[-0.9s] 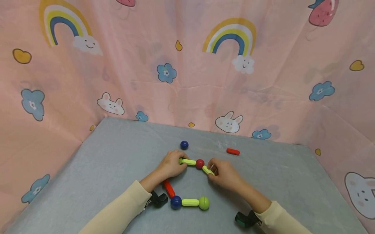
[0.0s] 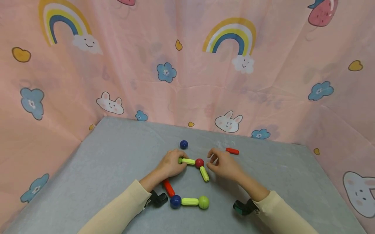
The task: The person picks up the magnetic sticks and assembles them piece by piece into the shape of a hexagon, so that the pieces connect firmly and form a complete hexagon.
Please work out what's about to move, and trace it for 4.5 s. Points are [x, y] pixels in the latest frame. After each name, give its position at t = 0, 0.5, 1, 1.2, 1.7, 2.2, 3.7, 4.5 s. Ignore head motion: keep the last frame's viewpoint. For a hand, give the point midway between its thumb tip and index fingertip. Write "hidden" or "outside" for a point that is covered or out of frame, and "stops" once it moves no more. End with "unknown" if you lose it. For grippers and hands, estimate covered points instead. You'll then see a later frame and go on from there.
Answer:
blue magnetic ball: [184, 144] [184, 144] [184, 144] [183, 144] [190, 145] [200, 152] [212, 183] [212, 181]
right hand: [212, 162] [200, 144] [189, 142] [187, 143] [194, 145] [204, 151] [214, 183] [219, 174]

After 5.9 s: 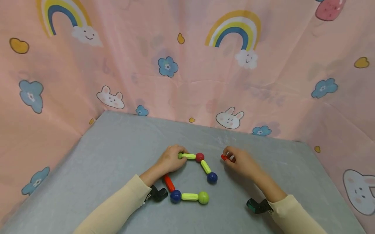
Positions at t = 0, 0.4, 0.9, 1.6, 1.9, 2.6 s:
red magnetic stick: [227, 158] [219, 176] [216, 187] [213, 190] [212, 186] [208, 187]
left hand: [192, 156] [193, 157] [193, 156] [193, 156] [192, 156] [180, 157]
right hand: [229, 158] [221, 178] [217, 188] [214, 190] [213, 185] [210, 186]

